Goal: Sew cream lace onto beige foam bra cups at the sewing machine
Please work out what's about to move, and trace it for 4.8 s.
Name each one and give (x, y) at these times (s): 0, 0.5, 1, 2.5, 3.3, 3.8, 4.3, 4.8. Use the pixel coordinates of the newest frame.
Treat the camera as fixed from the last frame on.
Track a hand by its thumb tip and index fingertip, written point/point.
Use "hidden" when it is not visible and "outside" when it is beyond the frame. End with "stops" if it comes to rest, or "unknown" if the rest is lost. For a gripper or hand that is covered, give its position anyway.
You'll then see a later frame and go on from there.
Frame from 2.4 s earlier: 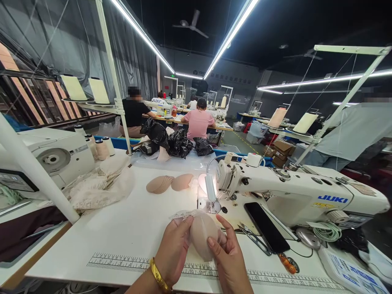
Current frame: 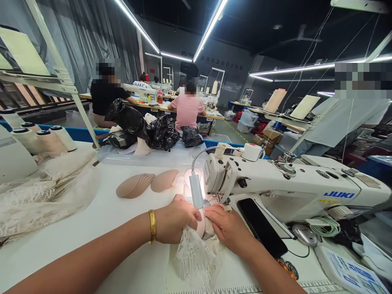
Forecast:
beige foam bra cup with cream lace: (197, 235) (196, 229) (196, 219) (201, 218) (196, 205) stops
left hand: (177, 233)/(182, 238) (175, 227)/(183, 230) (182, 221)/(190, 222) (181, 223)/(188, 229) (181, 213)/(188, 219) (184, 213)/(190, 219) (186, 215)/(190, 220) (187, 214)/(191, 218)
right hand: (217, 219)/(202, 217) (217, 220)/(209, 232) (222, 213)/(211, 210) (222, 229)/(216, 239) (213, 215)/(205, 209) (217, 208)/(214, 210) stops

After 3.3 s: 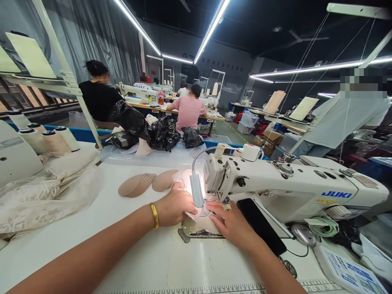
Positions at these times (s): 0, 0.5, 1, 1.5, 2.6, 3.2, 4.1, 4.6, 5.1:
beige foam bra cup with cream lace: (196, 204) (194, 203) (194, 204) (194, 203) (190, 195) (186, 171) (178, 198) (170, 205) outside
left hand: (182, 212)/(188, 218) (184, 212)/(191, 218) (187, 214)/(191, 219) (187, 213)/(191, 217) (192, 201)/(192, 206) (179, 148)/(179, 155) (194, 213)/(198, 218) (189, 223)/(188, 228) outside
right hand: (213, 215)/(205, 208) (217, 208)/(214, 209) (216, 208)/(215, 209) (217, 210)/(213, 207) (212, 217)/(203, 216) (213, 216)/(205, 215) (212, 215)/(204, 216) (204, 226)/(195, 222) outside

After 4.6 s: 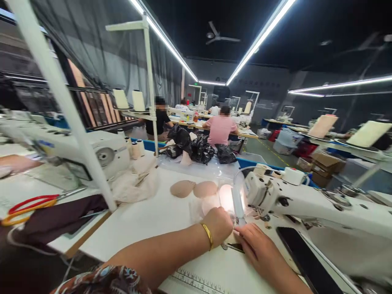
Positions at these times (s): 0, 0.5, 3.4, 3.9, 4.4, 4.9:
beige foam bra cup with cream lace: (208, 207) outside hidden hidden hidden hidden
sheer cream lace piece: hidden hidden (162, 194) (201, 234) (206, 223) (205, 236)
sheer cream lace piece: hidden hidden hidden hidden (166, 216) (162, 203)
left hand: (224, 230)/(224, 234) outside (174, 174)/(172, 171) (218, 261)/(223, 222) (174, 196)/(179, 183) (211, 234)/(207, 246)
right hand: (240, 235)/(231, 229) outside (271, 261)/(265, 262) (230, 250)/(230, 256) (269, 256)/(266, 252) (226, 256)/(212, 255)

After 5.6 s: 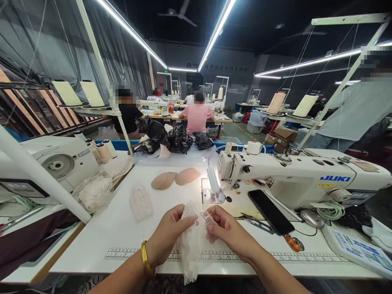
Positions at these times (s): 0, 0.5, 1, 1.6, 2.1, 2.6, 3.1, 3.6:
sheer cream lace piece: (192, 237) (195, 235) (194, 229) (194, 244) (194, 198) (200, 200) stops
beige foam bra cup: (163, 181) (171, 181) (178, 181) (203, 215) (202, 203) (210, 201) stops
right hand: (203, 226)/(206, 221) (207, 210)/(207, 220) (211, 202)/(208, 212) (211, 221)/(208, 226) (214, 208)/(208, 213) (223, 208)/(214, 211) (224, 209)/(214, 212) (222, 208)/(214, 208)

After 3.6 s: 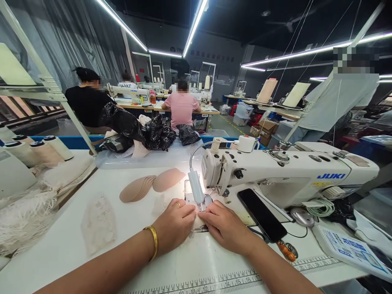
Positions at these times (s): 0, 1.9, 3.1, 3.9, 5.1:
sheer cream lace piece: (183, 211) hidden (184, 278) (190, 273) (203, 243)
beige foam bra cup: (195, 217) hidden outside outside (197, 222)

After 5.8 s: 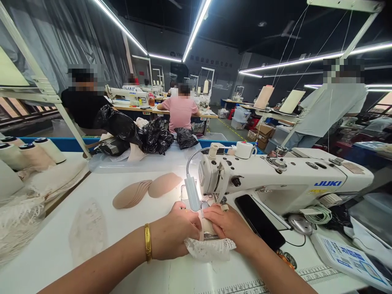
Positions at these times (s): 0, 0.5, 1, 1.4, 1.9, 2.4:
sheer cream lace piece: (206, 243) (206, 243) (205, 233) (203, 238) (204, 225) (205, 214)
beige foam bra cup: (201, 226) (201, 225) (199, 220) (197, 220) (197, 214) (193, 203)
left hand: (194, 245)/(187, 252) (194, 244)/(186, 251) (193, 228)/(189, 233) (182, 227)/(186, 234) (188, 216)/(189, 227) (196, 218)/(196, 225)

